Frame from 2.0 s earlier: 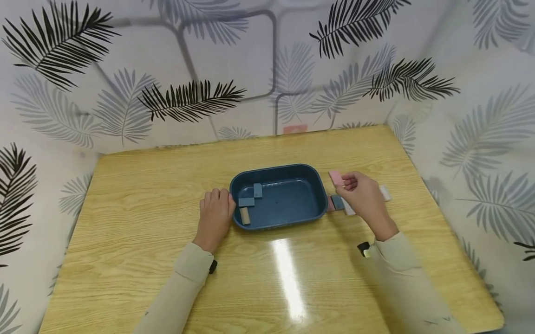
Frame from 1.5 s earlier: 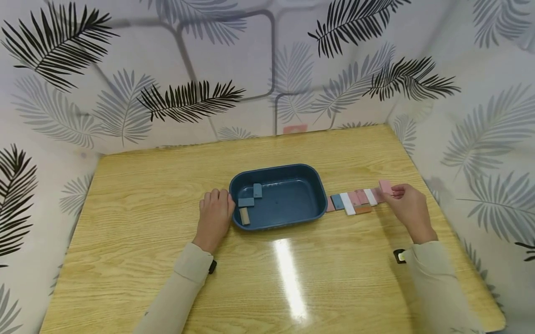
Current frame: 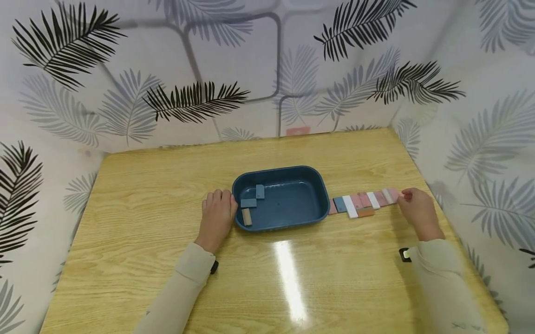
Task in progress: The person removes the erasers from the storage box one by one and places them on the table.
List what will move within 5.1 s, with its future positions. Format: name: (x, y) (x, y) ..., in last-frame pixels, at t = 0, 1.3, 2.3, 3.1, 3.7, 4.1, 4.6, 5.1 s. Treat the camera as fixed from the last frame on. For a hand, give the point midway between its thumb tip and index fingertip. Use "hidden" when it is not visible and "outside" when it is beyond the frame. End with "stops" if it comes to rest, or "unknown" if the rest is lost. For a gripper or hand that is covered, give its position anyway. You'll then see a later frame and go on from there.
blue eraser: (260, 191) (260, 191) (259, 190) (257, 192) (274, 181) (295, 176) (334, 175) (373, 192)
right hand: (390, 192) (273, 196) (262, 192) (261, 195) (276, 183) (296, 179) (333, 178) (368, 193)

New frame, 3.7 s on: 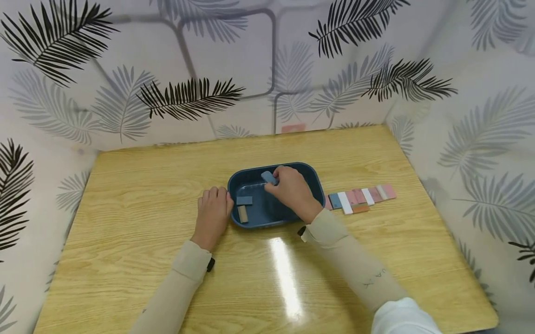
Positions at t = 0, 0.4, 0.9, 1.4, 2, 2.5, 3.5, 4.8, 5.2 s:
blue eraser: (269, 178) (291, 173) (329, 172) (368, 188) (379, 205) stops
right hand: (271, 181) (292, 176) (328, 174) (363, 190) (373, 206) (376, 208) (374, 205) (265, 202) (255, 199)

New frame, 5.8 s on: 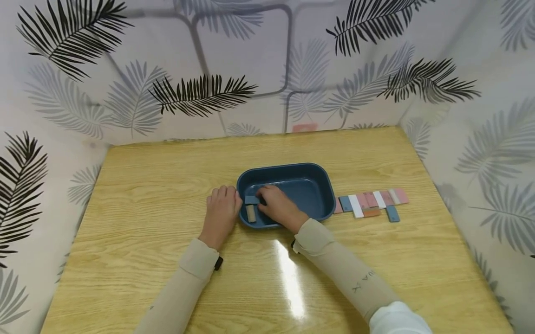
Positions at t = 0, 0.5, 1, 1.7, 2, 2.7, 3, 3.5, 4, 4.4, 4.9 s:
blue eraser: (252, 199) (253, 199) (254, 199) (270, 189) (279, 188) (327, 190) (345, 198) (353, 216) (351, 219) stops
right hand: (260, 198) (260, 198) (261, 198) (275, 191) (283, 191) (327, 192) (344, 200) (351, 217) stops

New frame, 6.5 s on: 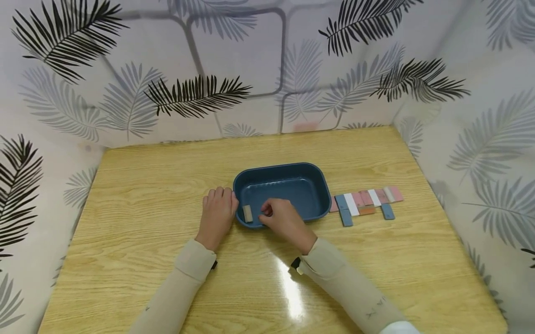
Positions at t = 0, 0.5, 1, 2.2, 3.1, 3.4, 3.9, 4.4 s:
tan eraser: (247, 213) (248, 213) (247, 212) (254, 203) (280, 196) (292, 195) (320, 195) (345, 206)
right hand: (262, 211) (254, 213) (251, 215) (259, 204) (284, 198) (295, 196) (321, 198) (343, 206)

